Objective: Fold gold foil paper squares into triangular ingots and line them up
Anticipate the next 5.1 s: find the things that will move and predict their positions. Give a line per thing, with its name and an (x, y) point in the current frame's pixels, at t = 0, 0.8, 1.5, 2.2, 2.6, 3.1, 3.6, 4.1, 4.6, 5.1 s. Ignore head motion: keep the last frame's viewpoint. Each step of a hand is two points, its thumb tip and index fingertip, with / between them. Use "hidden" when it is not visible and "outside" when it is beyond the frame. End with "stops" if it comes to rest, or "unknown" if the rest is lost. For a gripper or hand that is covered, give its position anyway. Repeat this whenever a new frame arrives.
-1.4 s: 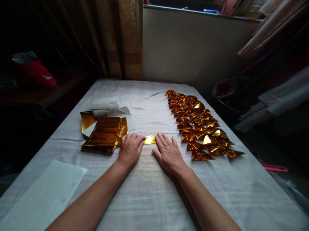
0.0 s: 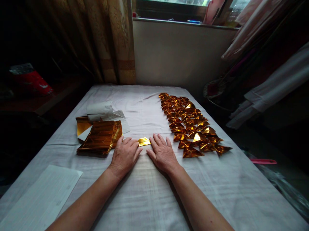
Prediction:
gold foil paper ingot: (144, 142) (145, 150) (143, 144) (143, 145) (141, 146) (141, 147) (141, 146) (142, 147) (144, 150) (143, 146)
left hand: (141, 149)/(140, 146) (141, 151)/(144, 147) (139, 152)/(143, 152) (141, 153)/(141, 154) (142, 152)/(141, 154) (143, 153)/(140, 154) (142, 153)/(140, 154) (137, 155)/(142, 152) (132, 155)/(144, 147) (135, 148)/(137, 151)
right hand: (148, 150)/(149, 138) (150, 149)/(148, 151) (157, 149)/(149, 143) (150, 151)/(146, 151) (147, 148)/(146, 149) (145, 150)/(147, 147) (148, 142)/(148, 144) (151, 138)/(149, 133) (149, 144)/(149, 145) (155, 148)/(150, 145)

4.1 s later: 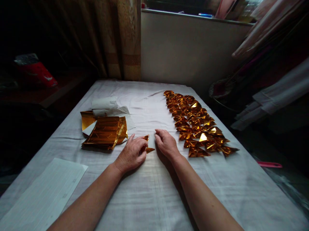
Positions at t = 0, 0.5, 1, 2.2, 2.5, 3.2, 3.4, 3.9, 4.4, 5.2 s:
left hand: (142, 152)/(147, 149) (137, 152)/(149, 144) (140, 145)/(142, 147) (149, 157)/(155, 152) (149, 157)/(155, 152) (149, 157)/(154, 153) (149, 157)/(154, 153) (144, 155)/(152, 150) (138, 147)/(141, 144) (143, 151)/(143, 149)
right hand: (156, 136)/(153, 130) (154, 141)/(154, 142) (160, 146)/(156, 142) (155, 146)/(156, 142) (155, 145)/(156, 142) (156, 143)/(156, 139) (157, 143)/(156, 134) (154, 148)/(150, 146) (151, 152)/(149, 145) (149, 152)/(150, 145)

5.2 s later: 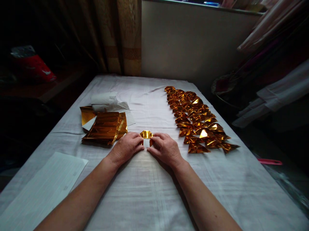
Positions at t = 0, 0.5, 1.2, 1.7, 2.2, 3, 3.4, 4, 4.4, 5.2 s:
gold foil paper ingot: (146, 138) (146, 138) (146, 137) (147, 137) (147, 137) (147, 136) (146, 137) (146, 137) (146, 136) (146, 128)
left hand: (143, 147)/(143, 144) (145, 143)/(142, 143) (143, 141)/(143, 141) (141, 139)/(141, 138) (139, 137)/(140, 137) (143, 142)/(146, 137) (143, 150)/(147, 139) (142, 141)/(142, 140) (141, 137)/(141, 138) (139, 129)/(140, 130)
right hand: (149, 148)/(150, 141) (149, 148)/(149, 141) (149, 145)/(149, 141) (154, 138)/(152, 140) (155, 138)/(153, 137) (148, 150)/(148, 136) (147, 150)/(148, 136) (149, 146)/(148, 136) (152, 137)/(148, 136) (152, 128)/(150, 127)

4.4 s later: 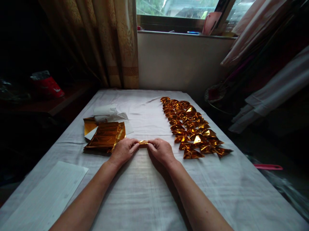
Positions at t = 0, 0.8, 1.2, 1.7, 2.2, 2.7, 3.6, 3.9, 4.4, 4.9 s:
gold foil paper ingot: (143, 144) (143, 136) (144, 136) (142, 135) (139, 138) (141, 136) stops
left hand: (139, 144)/(139, 146) (137, 137)/(138, 138) (138, 138)/(139, 137) (135, 138)/(136, 134) (132, 139)/(134, 137) (134, 136)/(135, 138) (133, 137)/(134, 140) (134, 137)/(135, 141) (135, 137)/(135, 143) (136, 137)/(138, 141)
right hand: (149, 144)/(146, 144) (149, 135)/(147, 134) (150, 135)/(147, 133) (148, 136)/(145, 133) (147, 136)/(143, 136) (148, 135)/(144, 135) stops

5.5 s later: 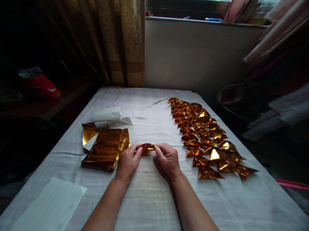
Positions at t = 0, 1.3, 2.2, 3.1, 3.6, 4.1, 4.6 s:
gold foil paper ingot: (148, 148) (150, 137) (163, 102) stops
left hand: (141, 148)/(143, 145) (136, 142)/(136, 138) (132, 139)/(137, 142) (133, 143)/(138, 144) (135, 142)/(138, 144) stops
right hand: (156, 146)/(152, 148) (159, 136)/(156, 138) (165, 99)/(165, 100) (141, 102)/(143, 102) (164, 101)/(164, 101) (164, 98)/(163, 99) (153, 115)/(151, 115)

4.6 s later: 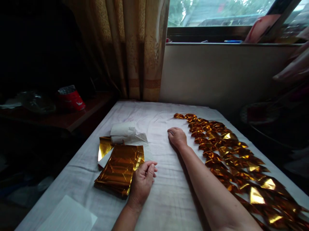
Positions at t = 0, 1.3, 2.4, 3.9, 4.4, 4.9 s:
left hand: (154, 164)/(156, 165) outside outside unknown
right hand: (170, 132)/(167, 132) (181, 190)/(174, 183) (181, 192)/(174, 184) stops

